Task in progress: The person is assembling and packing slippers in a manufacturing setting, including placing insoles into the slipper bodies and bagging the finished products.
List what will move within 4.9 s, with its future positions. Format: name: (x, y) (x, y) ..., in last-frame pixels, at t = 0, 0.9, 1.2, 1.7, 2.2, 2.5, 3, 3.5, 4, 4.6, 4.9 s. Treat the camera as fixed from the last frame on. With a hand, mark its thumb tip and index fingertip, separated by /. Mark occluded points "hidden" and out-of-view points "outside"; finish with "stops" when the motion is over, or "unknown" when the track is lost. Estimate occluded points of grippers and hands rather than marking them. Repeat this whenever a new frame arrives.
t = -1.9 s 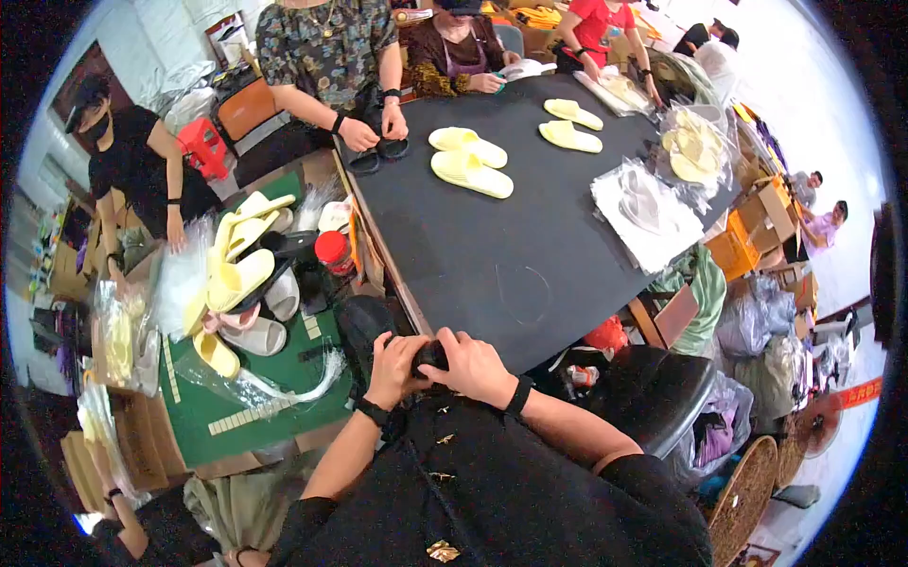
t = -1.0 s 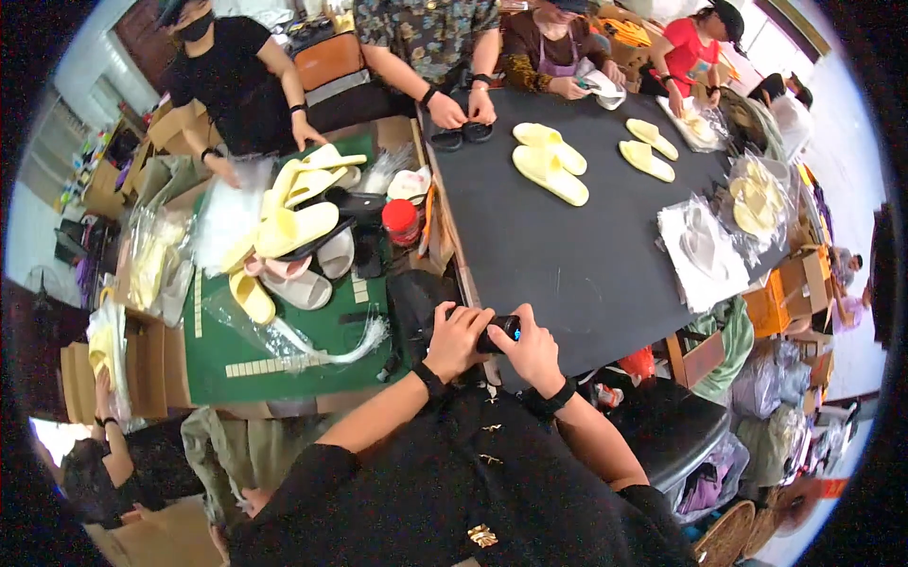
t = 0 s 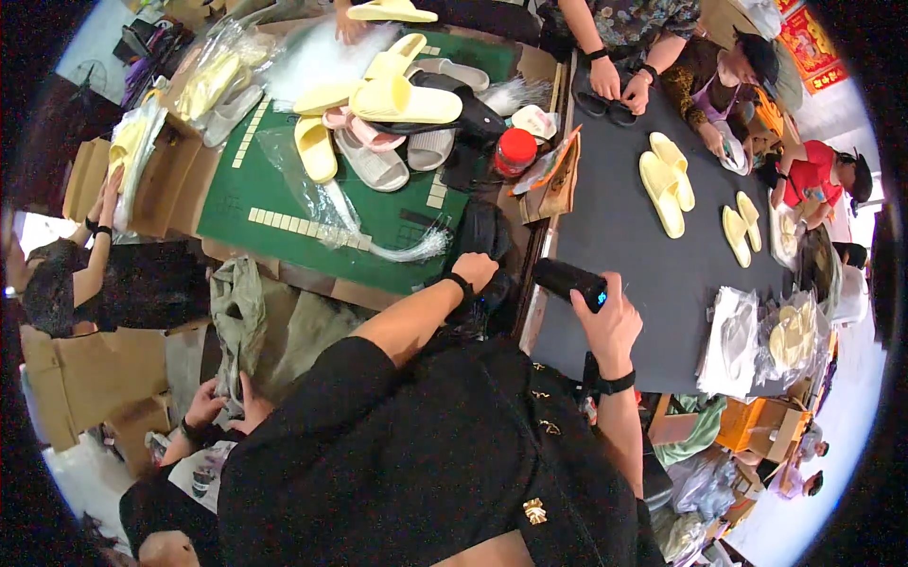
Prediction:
black cylindrical bottle: (570, 282) (529, 251) (538, 246) stops
pale yellow slipper: (661, 194) (661, 194) (661, 194) (660, 195) (660, 193) (640, 215) (625, 326) stops
pale yellow slipper: (672, 170) (672, 170) (672, 170) (672, 170) (672, 170) (663, 184) (604, 224) (604, 224) (598, 223) (587, 272) (594, 282)
thin clear plastic tie: hidden hidden hidden hidden hidden hidden (646, 310) (623, 344) (622, 348) (705, 352) (697, 313)
left hand: (485, 272)/(489, 270) (477, 275)/(496, 247) (421, 283)/(428, 266) (380, 341)/(382, 331) (362, 349)/(368, 339) (373, 346)/(375, 335) (437, 321)/(445, 311) (563, 293)/(576, 285) (586, 245)/(606, 229) (587, 290)/(589, 286) (582, 290)/(593, 283)
right hand: (578, 291)/(608, 277) (532, 250)/(549, 216) (580, 229)/(595, 208) (634, 227)/(659, 223) (634, 186)/(641, 186) (616, 211)/(610, 217) (640, 319)/(644, 315) (594, 354)/(600, 351) (592, 360)/(593, 358) (682, 364)/(678, 366) (684, 335)/(682, 336)

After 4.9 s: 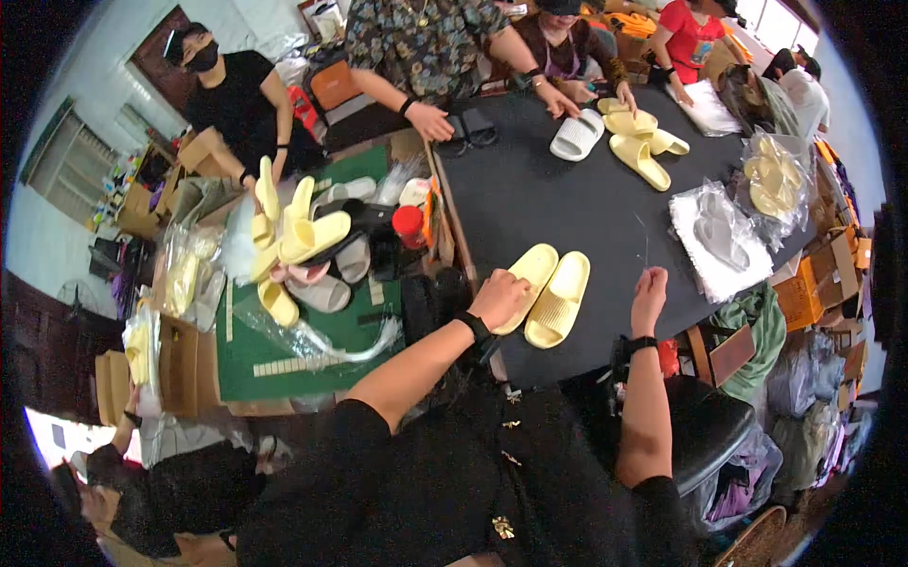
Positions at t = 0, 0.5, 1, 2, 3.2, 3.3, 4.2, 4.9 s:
pale yellow slipper: (524, 285) (519, 304) stops
thin clear plastic tie: (644, 244) (521, 308) (523, 342) hidden hidden hidden (538, 352) (536, 366)
left hand: (519, 298)/(525, 286) (493, 339)/(494, 332) (516, 351)/(528, 334) (519, 350)/(517, 345) (520, 346)/(514, 342) (520, 345)/(514, 342) (520, 354)/(514, 350) (526, 371)/(523, 368)
right hand: (646, 271)/(646, 274) (539, 324)/(536, 314) (527, 355)/(531, 354) (526, 355)/(530, 354) (532, 343)/(533, 341) (531, 343)/(532, 341) (558, 355)/(556, 352) (548, 369)/(545, 362)

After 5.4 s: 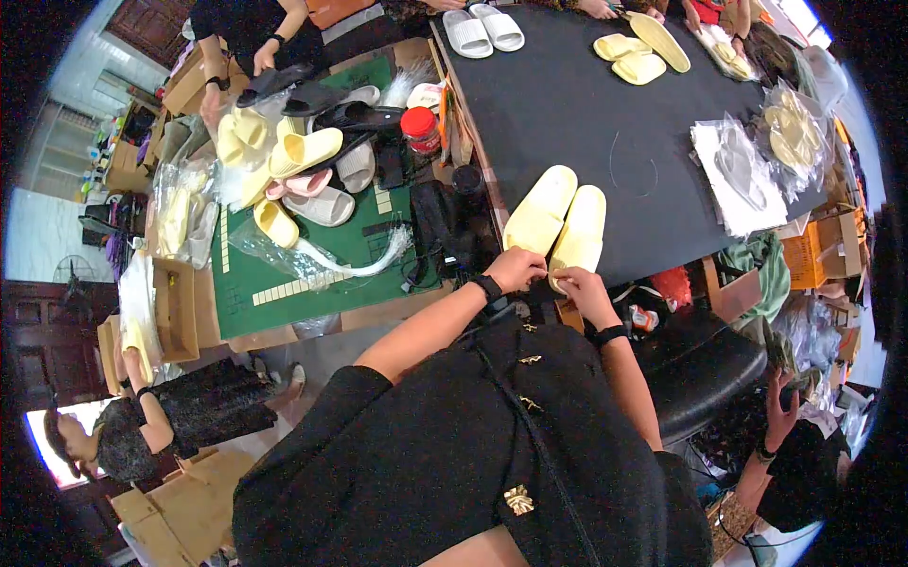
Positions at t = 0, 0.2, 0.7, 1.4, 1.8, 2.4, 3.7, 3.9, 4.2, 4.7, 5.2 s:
left hand: (544, 274)/(543, 271) (542, 268)/(542, 268) (543, 262)/(541, 268) (549, 259)/(548, 262) (540, 247)/(540, 254) (540, 256)/(540, 255) (553, 243)/(553, 240) (553, 242)/(553, 239) (552, 252)/(551, 247) (551, 243)/(551, 238) (546, 242)/(545, 236)
right hand: (564, 283)/(561, 276) (571, 277)/(567, 272) (566, 273)/(563, 267) (561, 265)/(559, 264) (563, 277)/(557, 265) (545, 264)/(548, 251) (564, 245)/(565, 245) stops

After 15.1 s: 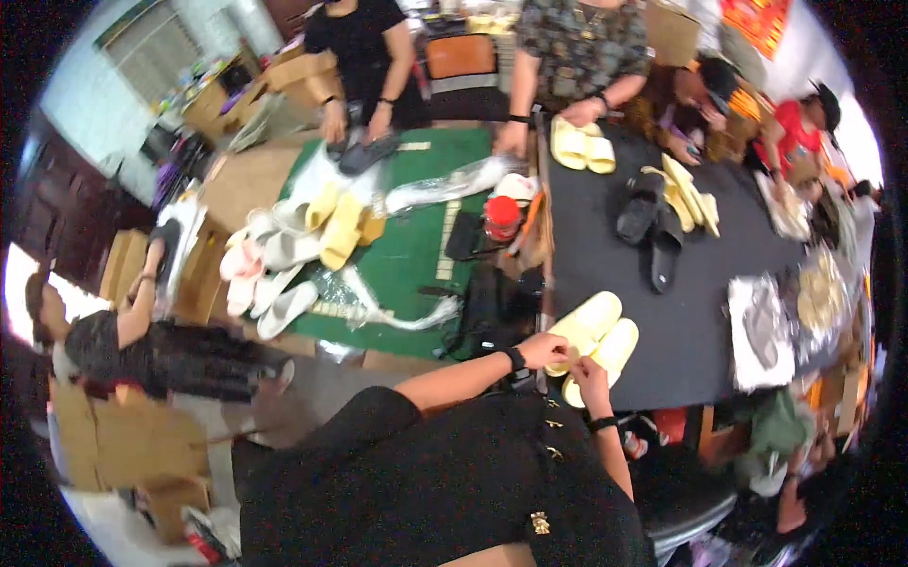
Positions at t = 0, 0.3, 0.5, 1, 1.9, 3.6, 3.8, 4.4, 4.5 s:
right hand: (574, 367)/(575, 368) (576, 365)/(580, 368) (577, 364)/(579, 367) (580, 365)/(582, 367) (574, 367)/(576, 367) (464, 373)/(469, 369) (564, 360)/(565, 359) (579, 357)/(580, 357) (581, 355)/(581, 354)

